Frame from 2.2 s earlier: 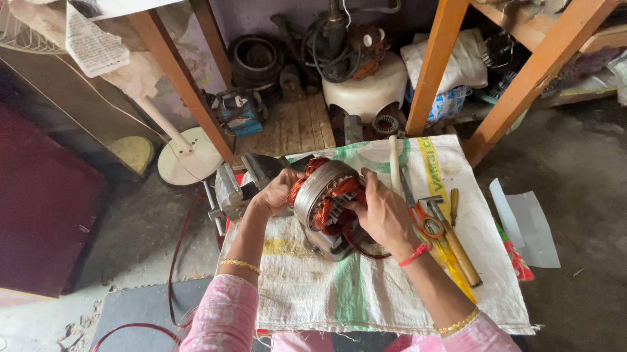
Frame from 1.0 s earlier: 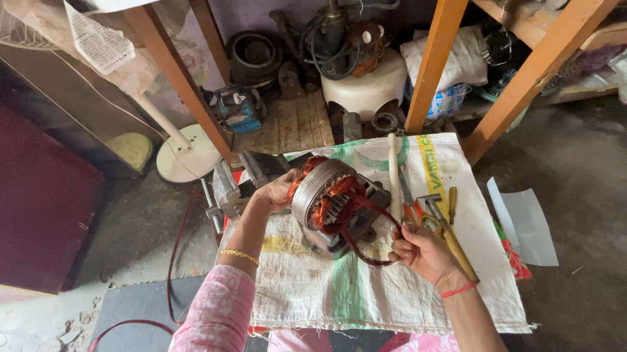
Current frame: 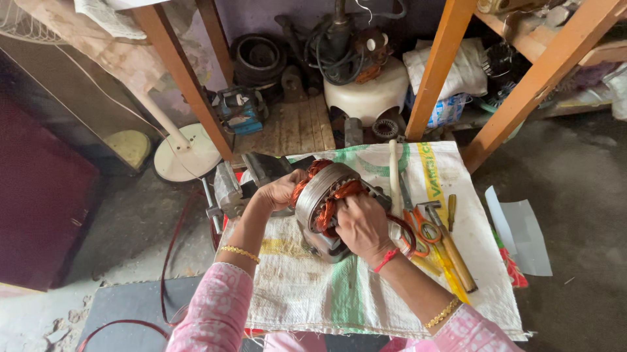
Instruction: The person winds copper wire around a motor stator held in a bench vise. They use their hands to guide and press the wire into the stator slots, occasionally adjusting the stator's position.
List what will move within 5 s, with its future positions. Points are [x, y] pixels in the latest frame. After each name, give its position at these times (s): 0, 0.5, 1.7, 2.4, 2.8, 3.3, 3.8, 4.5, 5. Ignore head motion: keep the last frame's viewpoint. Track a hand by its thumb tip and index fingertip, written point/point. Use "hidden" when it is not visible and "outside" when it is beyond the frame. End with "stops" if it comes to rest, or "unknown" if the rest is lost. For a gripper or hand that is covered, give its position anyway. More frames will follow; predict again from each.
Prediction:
dark red copper wire coil: [402, 231] [378, 240] [411, 239] [371, 243] [378, 240] [356, 240] [354, 246] [352, 249] [350, 251]
right hand: [341, 213]/[346, 212] [412, 234]/[409, 230] [351, 211]/[351, 210] [395, 238]/[396, 234] [382, 201]/[381, 206] [351, 218]/[359, 208] [352, 220]/[355, 206] [355, 221]/[355, 207] [357, 213]/[356, 207]

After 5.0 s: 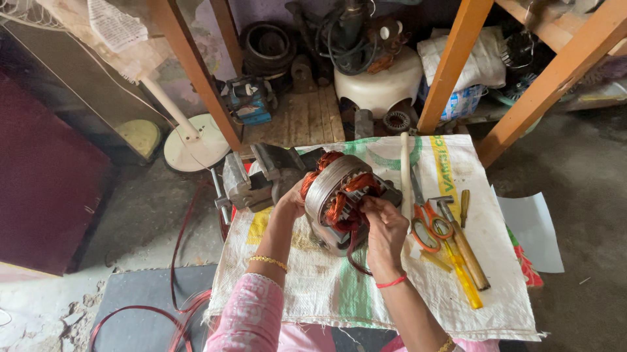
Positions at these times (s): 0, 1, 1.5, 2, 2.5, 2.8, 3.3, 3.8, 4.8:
dark red copper wire coil: [357, 244] [351, 242] [394, 245] [358, 251] [374, 238] [374, 238] [362, 249] [363, 247] [364, 245]
small white insulation paper piece: hidden hidden hidden hidden [409, 223] [417, 217] [433, 206] stops
left hand: [326, 186]/[328, 176] [317, 169]/[326, 177] [317, 168]/[328, 176] [323, 174]/[331, 173] [326, 177]/[330, 173] [324, 175]/[331, 174] [327, 176]/[333, 171] [327, 175]/[334, 171] [330, 190]/[332, 175]
right hand: [365, 206]/[364, 199] [361, 198]/[358, 197] [352, 201]/[357, 204] [353, 211]/[357, 199] [416, 230]/[417, 229] [405, 221]/[410, 211] [353, 209]/[349, 203] [351, 210]/[354, 199] [368, 217]/[362, 195]

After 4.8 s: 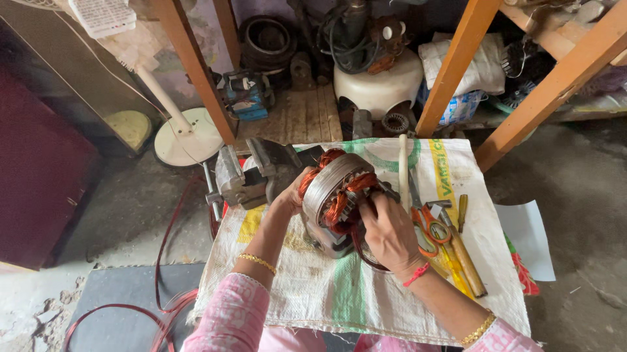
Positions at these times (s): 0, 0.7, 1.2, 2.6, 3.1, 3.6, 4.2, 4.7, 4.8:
left hand: [329, 193]/[330, 177] [324, 179]/[325, 175] [321, 174]/[329, 176] [327, 191]/[330, 175] [326, 173]/[331, 176] [323, 172]/[329, 177] [324, 173]/[332, 176] stops

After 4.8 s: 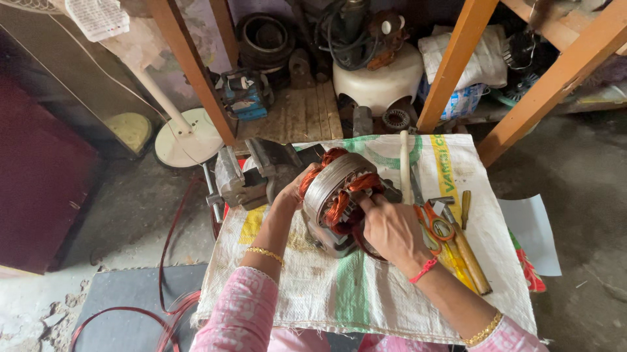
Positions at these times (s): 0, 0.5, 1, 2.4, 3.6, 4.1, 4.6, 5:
dark red copper wire coil: [362, 241] [364, 242] [366, 239] [364, 243] [377, 240] [360, 244] stops
right hand: [368, 207]/[361, 193] [369, 213]/[366, 205] [375, 210]/[373, 205] [366, 212]/[364, 204] [367, 219]/[358, 203] [370, 226]/[363, 200] [374, 225]/[367, 207] [372, 225]/[355, 196]

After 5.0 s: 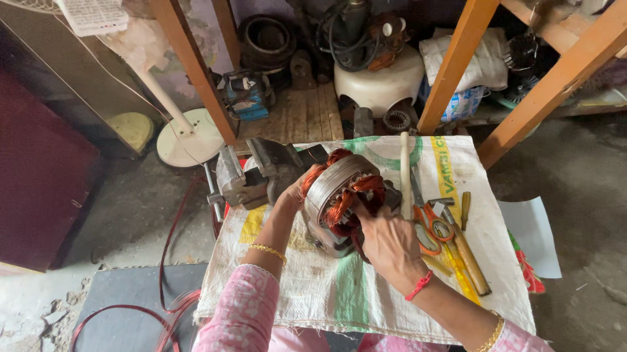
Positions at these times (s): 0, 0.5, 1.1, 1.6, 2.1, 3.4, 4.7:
right hand: [374, 224]/[356, 194] [366, 225]/[360, 213] [369, 224]/[366, 197] [366, 220]/[366, 198] [371, 220]/[363, 205] [368, 225]/[358, 196] [378, 216]/[370, 201]

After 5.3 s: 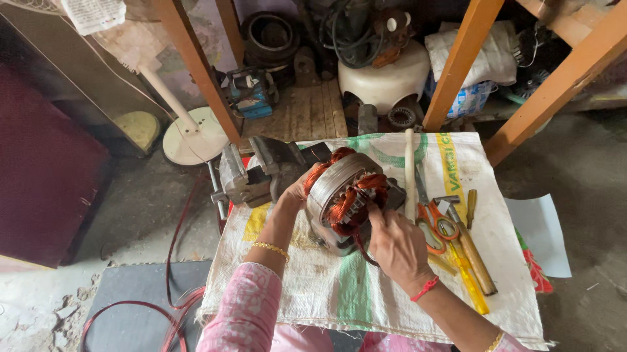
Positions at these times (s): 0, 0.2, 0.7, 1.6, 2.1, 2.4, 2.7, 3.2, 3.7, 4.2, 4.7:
right hand: [376, 224]/[372, 202] [373, 226]/[372, 202] [371, 217]/[366, 198] [374, 223]/[364, 194] [376, 217]/[369, 204] [378, 217]/[372, 204] [375, 220]/[369, 200] [374, 217]/[357, 198] [368, 219]/[368, 227] [379, 220]/[368, 200] [381, 227]/[372, 207]

